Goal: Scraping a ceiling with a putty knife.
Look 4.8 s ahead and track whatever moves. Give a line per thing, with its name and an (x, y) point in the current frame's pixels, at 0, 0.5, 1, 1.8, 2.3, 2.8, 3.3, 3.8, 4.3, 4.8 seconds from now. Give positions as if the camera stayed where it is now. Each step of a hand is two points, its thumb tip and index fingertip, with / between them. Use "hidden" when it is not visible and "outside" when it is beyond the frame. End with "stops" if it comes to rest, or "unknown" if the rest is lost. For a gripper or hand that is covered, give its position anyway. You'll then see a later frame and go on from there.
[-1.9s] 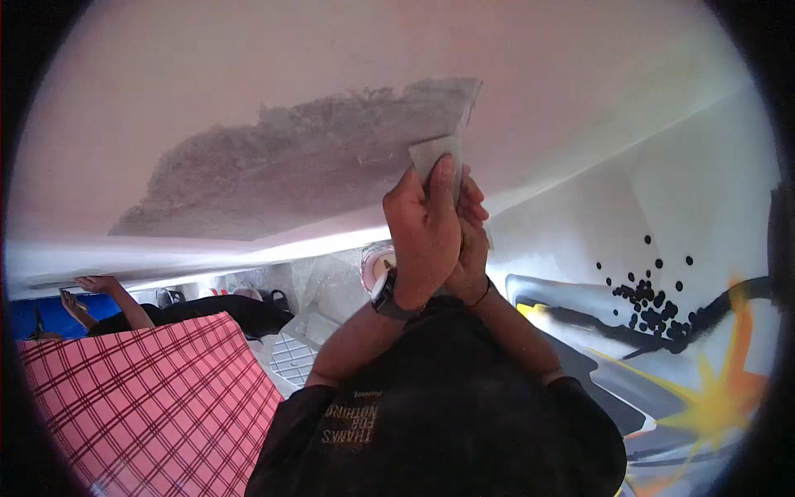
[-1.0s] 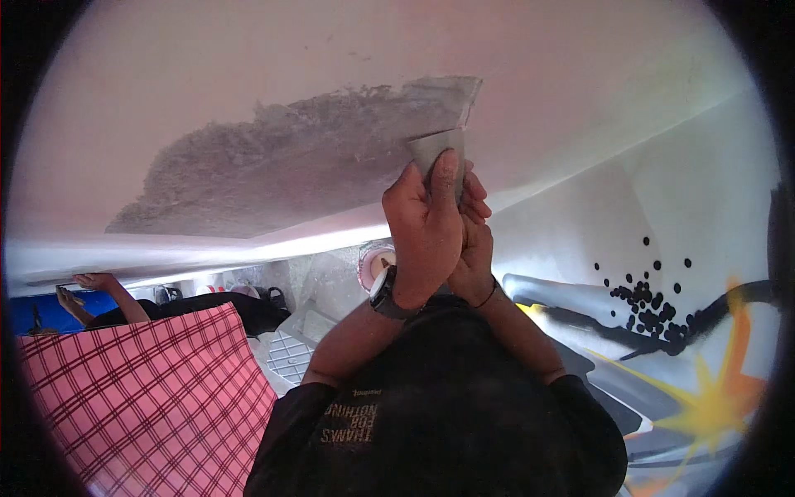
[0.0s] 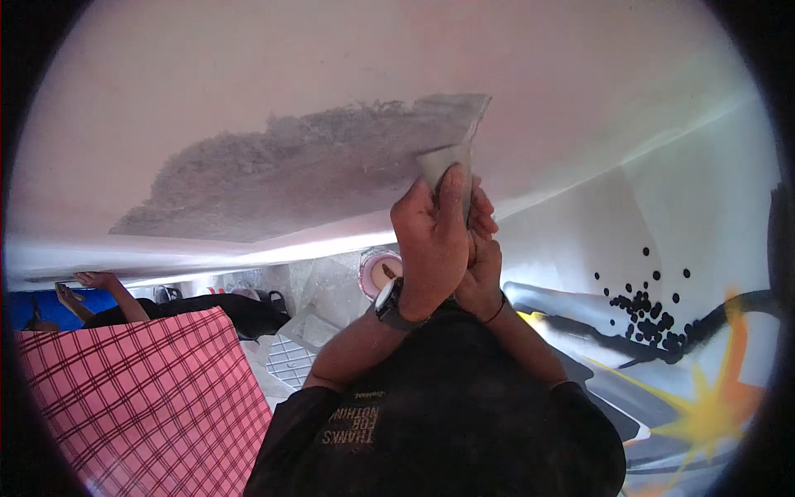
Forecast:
metal putty knife: (453, 186) (469, 182) (486, 193) (497, 198) (499, 191) (498, 187) (496, 193) (485, 195) (473, 195) (473, 184)
left hand: (462, 170)/(477, 188) (476, 172)/(491, 191) (500, 180)/(510, 198) (512, 189)/(520, 204) (512, 186)/(520, 204) (512, 181)/(520, 199) (510, 182)/(519, 198) (495, 184)/(501, 195) (484, 178)/(488, 197) (484, 174)/(490, 191)
right hand: (442, 252)/(446, 249) (452, 253)/(456, 250) (464, 254)/(464, 249) (475, 257)/(475, 245) (479, 251)/(480, 246) (475, 251)/(475, 239) (476, 248)/(474, 243) (468, 248)/(466, 248) (455, 246)/(457, 244) (456, 248)/(456, 246)

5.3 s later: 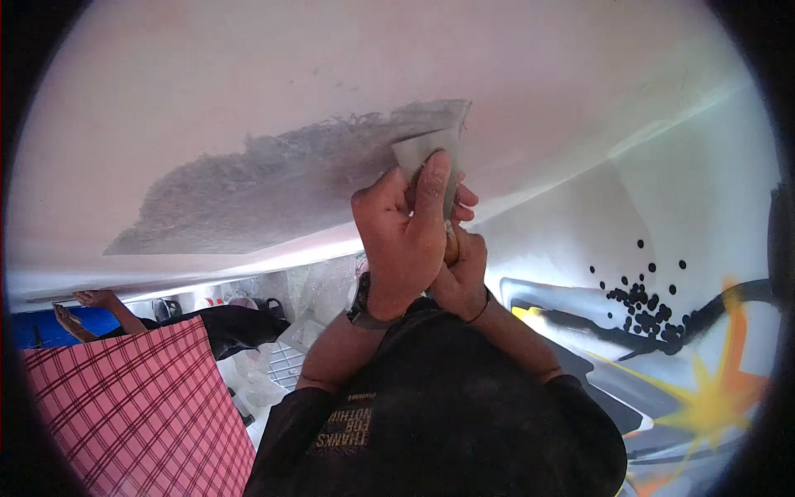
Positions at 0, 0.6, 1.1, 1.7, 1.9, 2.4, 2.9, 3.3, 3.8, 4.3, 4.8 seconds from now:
metal putty knife: (437, 176) (439, 189) (438, 215) (429, 193) (425, 189) (414, 187) (420, 190) (427, 196) (425, 189) (410, 186) (406, 183)
left hand: (443, 165)/(454, 184) (443, 174)/(455, 192) (441, 206)/(453, 211) (435, 181)/(444, 203) (430, 177)/(439, 202) (414, 175)/(427, 195) (424, 179)/(433, 205) (431, 182)/(444, 196) (431, 173)/(442, 198) (415, 167)/(429, 194) (411, 167)/(425, 194)
right hand: (427, 252)/(428, 243) (427, 254)/(430, 249) (421, 239)/(423, 237) (410, 237)/(416, 236) (404, 235)/(412, 226) (398, 232)/(400, 232) (402, 238)/(399, 227) (409, 240)/(408, 219) (412, 236)/(426, 184) (400, 237)/(415, 183) (391, 235)/(398, 202)

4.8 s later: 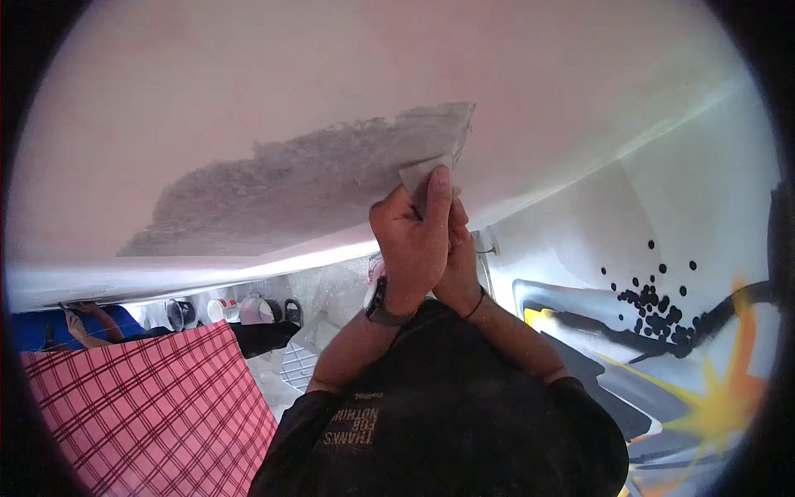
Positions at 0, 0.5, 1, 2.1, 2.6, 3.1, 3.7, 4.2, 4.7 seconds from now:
metal putty knife: (436, 191) (441, 189) (451, 191) (447, 184) (437, 184) (429, 189) (441, 184) (448, 199) (486, 238)
left hand: (445, 177)/(457, 203) (451, 177)/(461, 198) (462, 177)/(473, 202) (455, 173)/(467, 198) (444, 167)/(458, 195) (438, 167)/(453, 193) (449, 167)/(464, 194) (456, 187)/(466, 204) (484, 248)/(474, 226)
right hand: (418, 241)/(424, 208) (424, 239)/(431, 201) (430, 242)/(441, 199) (428, 239)/(439, 195) (420, 231)/(436, 184) (413, 237)/(422, 201) (419, 234)/(443, 180) (430, 235)/(431, 214) (449, 241)/(472, 221)

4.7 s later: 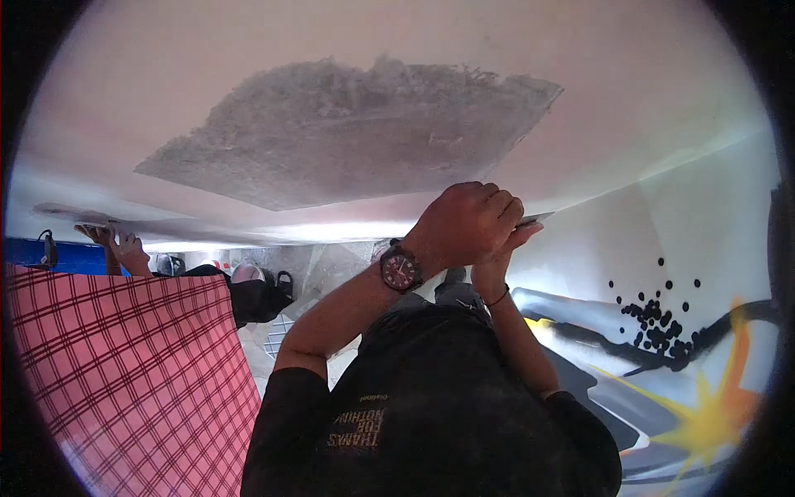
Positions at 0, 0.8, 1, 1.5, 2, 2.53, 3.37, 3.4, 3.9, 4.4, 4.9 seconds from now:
metal putty knife: (519, 224) (499, 223) (495, 219) (482, 216) (461, 205) (471, 173) (483, 160) (483, 162) (487, 160) stops
left hand: (520, 230)/(514, 207) (503, 231)/(489, 215) (497, 224)/(485, 210) (488, 215)/(477, 200) (471, 190)/(480, 195) (488, 162)/(492, 171) (501, 154)/(505, 171) (500, 155)/(505, 171) (506, 155)/(510, 176) (510, 154)/(513, 172) (511, 151)/(515, 173)
right hand: (481, 223)/(503, 210) (465, 232)/(463, 246) (458, 235)/(461, 245) (452, 235)/(456, 253) (442, 229)/(446, 242) (448, 218)/(452, 225) (457, 217)/(458, 228) (457, 219)/(459, 229) (460, 225)/(464, 229) stops

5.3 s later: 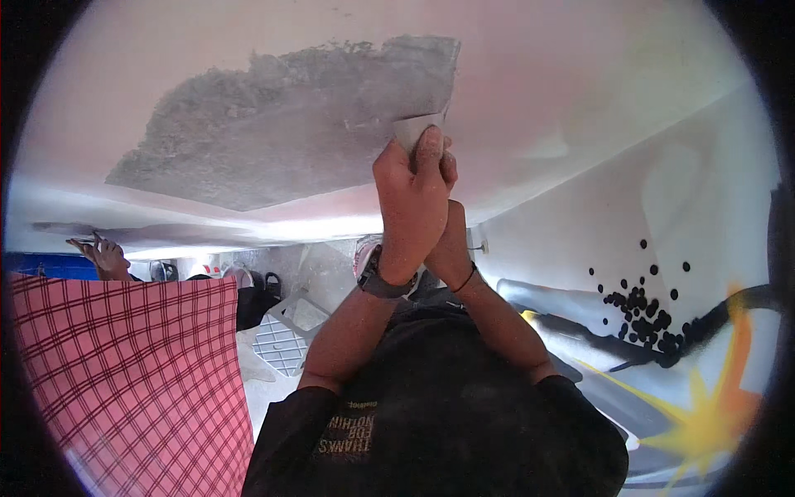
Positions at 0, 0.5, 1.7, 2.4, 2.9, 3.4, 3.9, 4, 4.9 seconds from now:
metal putty knife: (424, 147) (431, 145) (441, 145) (435, 149) (425, 144) (424, 142) (454, 162) (457, 164) (424, 214)
left hand: (436, 133)/(445, 155) (445, 133)/(453, 151) (456, 139)/(463, 162) (449, 142)/(455, 163) (439, 136)/(447, 157) (435, 135)/(441, 157) (463, 163)/(460, 172) (460, 170)/(453, 172) (421, 233)/(395, 215)
right hand: (403, 216)/(409, 220) (407, 213)/(411, 210) (415, 216)/(423, 211) (410, 217)/(418, 212) (403, 216)/(409, 213) (399, 212)/(405, 207) (408, 201)/(424, 186) (412, 205)/(427, 189) (398, 236)/(395, 250)

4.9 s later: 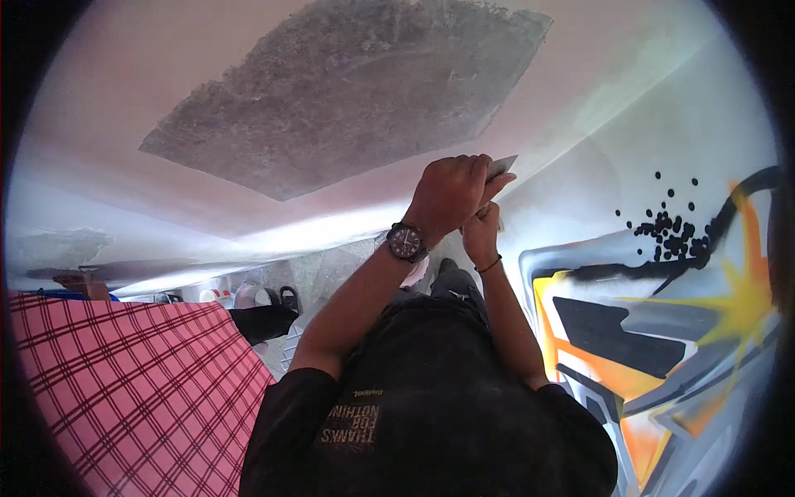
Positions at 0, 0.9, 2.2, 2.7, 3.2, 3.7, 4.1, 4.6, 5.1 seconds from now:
metal putty knife: (494, 174) (476, 136) (493, 161) (498, 149) (496, 149) (491, 149) (486, 145) (482, 136) (465, 138)
left hand: (508, 184)/(481, 172) (498, 142)/(469, 133) (511, 170)/(483, 159) (513, 155)/(490, 143) (507, 152)/(488, 143) (503, 153)/(485, 143) (501, 148)/(478, 140) (497, 137)/(474, 130) (491, 140)/(477, 140)
right hand: (461, 202)/(460, 217) (461, 166)/(467, 181) (461, 188)/(463, 204) (461, 177)/(462, 190) (460, 178)/(463, 192) (458, 179)/(462, 195) (451, 176)/(456, 187) (454, 167)/(457, 180) (445, 170)/(443, 175)

